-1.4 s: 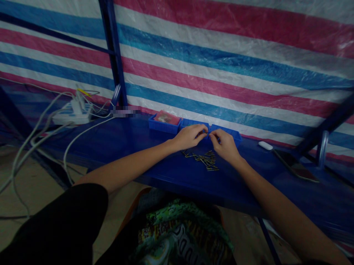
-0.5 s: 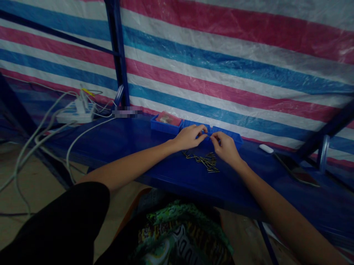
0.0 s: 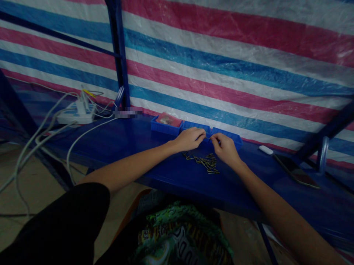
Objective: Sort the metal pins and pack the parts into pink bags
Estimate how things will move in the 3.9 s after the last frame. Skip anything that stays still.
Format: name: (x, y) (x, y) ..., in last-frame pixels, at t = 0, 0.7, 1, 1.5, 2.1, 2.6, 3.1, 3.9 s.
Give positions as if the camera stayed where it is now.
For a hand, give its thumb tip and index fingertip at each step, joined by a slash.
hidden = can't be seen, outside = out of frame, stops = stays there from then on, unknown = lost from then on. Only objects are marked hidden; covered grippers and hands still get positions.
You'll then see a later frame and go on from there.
thin metal pin: (209, 137) (208, 136) (211, 136) (239, 134) hidden hidden hidden hidden
thin metal pin: hidden hidden hidden hidden (203, 150) (208, 142) (208, 138) (208, 139)
left hand: (204, 136)/(205, 139) (205, 134)/(205, 137) (206, 134)/(206, 139) (202, 151)/(211, 155) (199, 148)/(200, 151) (205, 142)/(206, 142) (205, 137)/(207, 138) (206, 139)/(205, 140)
right hand: (212, 138)/(210, 141) (209, 139)/(209, 137) (214, 137)/(212, 140) (234, 130)/(240, 123) (207, 144)/(208, 137) (209, 142)/(208, 144) (211, 140)/(209, 142) (210, 141)/(208, 141)

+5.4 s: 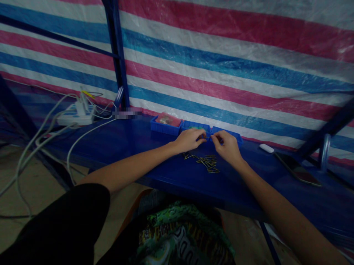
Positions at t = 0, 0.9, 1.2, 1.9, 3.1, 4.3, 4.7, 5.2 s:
left hand: (205, 141)/(205, 138) (205, 137)/(207, 136) (205, 136)/(205, 137) (204, 135)/(206, 136) (204, 136)/(205, 137) (206, 134)/(206, 135) stops

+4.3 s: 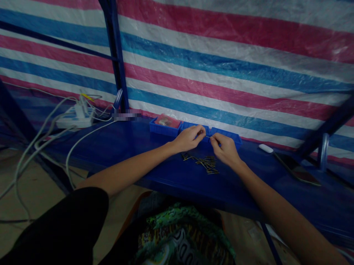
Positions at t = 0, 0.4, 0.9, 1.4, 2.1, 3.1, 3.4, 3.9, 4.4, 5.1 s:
right hand: (211, 138)/(214, 146) (209, 139)/(209, 138) (211, 137)/(211, 143) (212, 136)/(212, 142) (212, 137)/(211, 140) stops

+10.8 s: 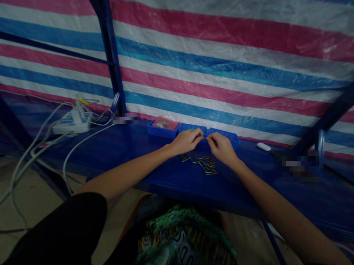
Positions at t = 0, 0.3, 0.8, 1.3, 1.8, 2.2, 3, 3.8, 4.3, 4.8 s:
thin metal pin: (205, 138) (205, 138) (205, 138) (205, 137) (213, 134) (233, 134) hidden hidden hidden hidden
left hand: (202, 138)/(202, 139) (202, 137)/(201, 141) (202, 136)/(200, 141) (202, 137)/(202, 138) (204, 140)/(202, 144) (202, 158)/(201, 156) (201, 143)/(201, 144) (201, 140)/(201, 143) stops
right hand: (207, 139)/(207, 142) (207, 140)/(206, 141) (206, 141)/(206, 138) (208, 139)/(207, 140) (215, 134)/(213, 137) (231, 132)/(233, 132) (205, 145)/(204, 148) stops

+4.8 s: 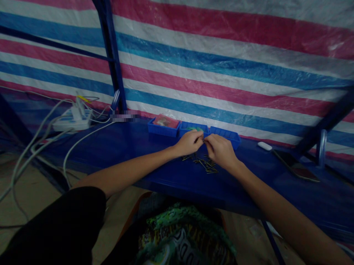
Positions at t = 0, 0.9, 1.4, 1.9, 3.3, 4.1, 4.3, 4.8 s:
thin metal pin: hidden hidden hidden hidden (197, 153) (206, 138) (205, 137) (205, 146)
left hand: (202, 138)/(201, 144) (203, 134)/(202, 138) (203, 134)/(203, 136) (204, 136)/(205, 133) (195, 154)/(198, 155) (202, 138)/(203, 138) (201, 136)/(201, 139) (201, 145)/(201, 147)
right hand: (207, 142)/(203, 144) (209, 137)/(208, 137) (207, 138)/(207, 136) (209, 137)/(208, 138) (214, 141)/(217, 141) (208, 139)/(207, 144) (209, 139)/(209, 141) (275, 146)/(285, 148)

